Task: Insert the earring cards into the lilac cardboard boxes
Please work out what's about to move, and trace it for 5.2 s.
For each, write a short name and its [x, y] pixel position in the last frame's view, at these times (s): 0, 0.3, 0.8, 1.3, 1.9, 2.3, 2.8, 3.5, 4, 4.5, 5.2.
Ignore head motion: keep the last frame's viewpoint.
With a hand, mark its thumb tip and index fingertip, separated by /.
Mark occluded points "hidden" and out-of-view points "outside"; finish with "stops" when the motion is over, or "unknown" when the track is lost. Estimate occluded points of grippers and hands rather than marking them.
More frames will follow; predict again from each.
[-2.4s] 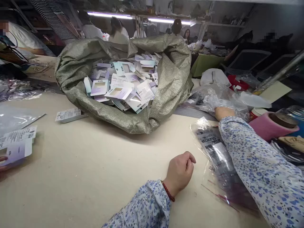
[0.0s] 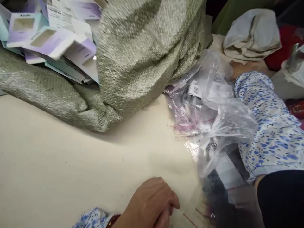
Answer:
left hand: [166, 201]/[178, 211] [167, 201]/[179, 212] [169, 201]/[180, 212] [173, 201]/[177, 194] outside outside outside [184, 221]/[183, 210] [186, 223]/[182, 215] [184, 217]/[187, 204] [162, 178]/[158, 142]
right hand: [226, 67]/[228, 64] [239, 66]/[244, 65] [230, 64]/[231, 73] unknown

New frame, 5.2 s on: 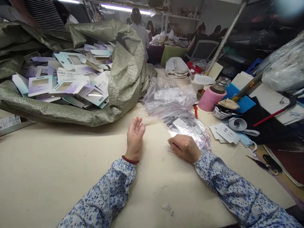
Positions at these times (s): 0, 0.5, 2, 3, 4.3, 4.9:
crumpled translucent plastic bag with barcode label: [169, 100] [169, 100] [174, 90] [174, 93] [179, 93] [179, 93]
left hand: [147, 125]/[142, 117] [167, 147]/[171, 132] [162, 141]/[166, 131] [162, 138]/[166, 133] [160, 136]/[162, 139] [162, 137]/[164, 139]
right hand: [170, 143]/[169, 144] [175, 134]/[173, 132] [177, 89]/[179, 93] [172, 111]/[168, 108] [167, 152]/[174, 158] [167, 160]/[174, 166]

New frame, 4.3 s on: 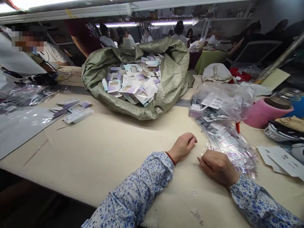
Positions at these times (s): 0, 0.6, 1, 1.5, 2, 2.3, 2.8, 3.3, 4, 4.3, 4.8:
stack of clear printed plastic sleeves with pink strips: [228, 144] [228, 144] [228, 144] [228, 144] [228, 144] [228, 144] [228, 144] [228, 144] [228, 144] [224, 146] [220, 146]
left hand: [194, 141]/[196, 144] [195, 143]/[197, 145] [192, 136]/[196, 133] [170, 114]/[167, 102] [225, 186]/[233, 169] [224, 183]/[228, 166] [213, 165]/[216, 160] [207, 157]/[207, 163] [205, 165]/[214, 156] [211, 154]/[214, 150] [206, 116]/[206, 111]
right hand: [200, 158]/[207, 167] [200, 166]/[207, 175] [199, 173]/[207, 184] [199, 175]/[207, 185] [202, 176]/[195, 171] [199, 172]/[191, 167] [206, 167]/[202, 172] [204, 169]/[201, 173] [244, 139]/[242, 137] [231, 140]/[230, 131] [218, 150]/[224, 145]

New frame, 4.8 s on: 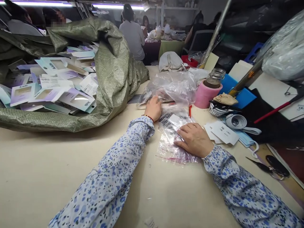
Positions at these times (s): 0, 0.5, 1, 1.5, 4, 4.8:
stack of clear printed plastic sleeves with pink strips: [176, 136] [182, 139] [184, 141] [191, 142] [163, 140] [165, 126]
left hand: [162, 109]/[162, 103] [175, 123]/[167, 114] [168, 130]/[162, 124] [175, 127]/[171, 127] [157, 127]/[153, 121] [140, 121]/[137, 121]
right hand: [174, 141]/[179, 134] [191, 123]/[196, 119] [193, 122]/[196, 117] [191, 122]/[197, 123] [195, 125]/[172, 129] [186, 131]/[187, 121]

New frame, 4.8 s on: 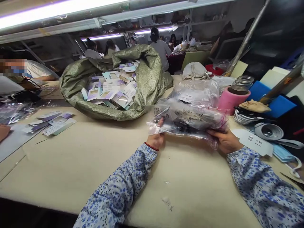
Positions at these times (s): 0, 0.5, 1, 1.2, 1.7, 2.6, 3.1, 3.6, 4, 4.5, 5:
stack of clear printed plastic sleeves with pink strips: [188, 120] [189, 129] [189, 128] [190, 128] [189, 133] [190, 127] [196, 124] [193, 125] [192, 128] [192, 128] [190, 125]
left hand: [165, 118]/[163, 117] [163, 123]/[158, 115] [165, 114]/[163, 118] [171, 118]/[167, 120] [173, 133]/[172, 125] [171, 132]/[171, 122] [175, 130]/[172, 121] [177, 130]/[175, 120] [178, 134]/[177, 125] [177, 131]/[177, 126] [175, 129]/[174, 118]
right hand: [206, 131]/[208, 123] [206, 135]/[204, 129] [205, 135]/[204, 130] [204, 135]/[204, 130] [199, 132]/[198, 128] [203, 130]/[206, 125] [204, 133]/[205, 123] [203, 135]/[204, 125] [202, 137]/[202, 125] [209, 128]/[211, 118] [205, 133]/[205, 121]

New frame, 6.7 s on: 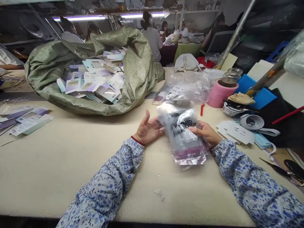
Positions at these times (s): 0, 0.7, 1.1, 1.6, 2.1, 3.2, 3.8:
stack of clear printed plastic sleeves with pink strips: [183, 133] [179, 134] [178, 136] [180, 134] [181, 134] [183, 135] [180, 139]

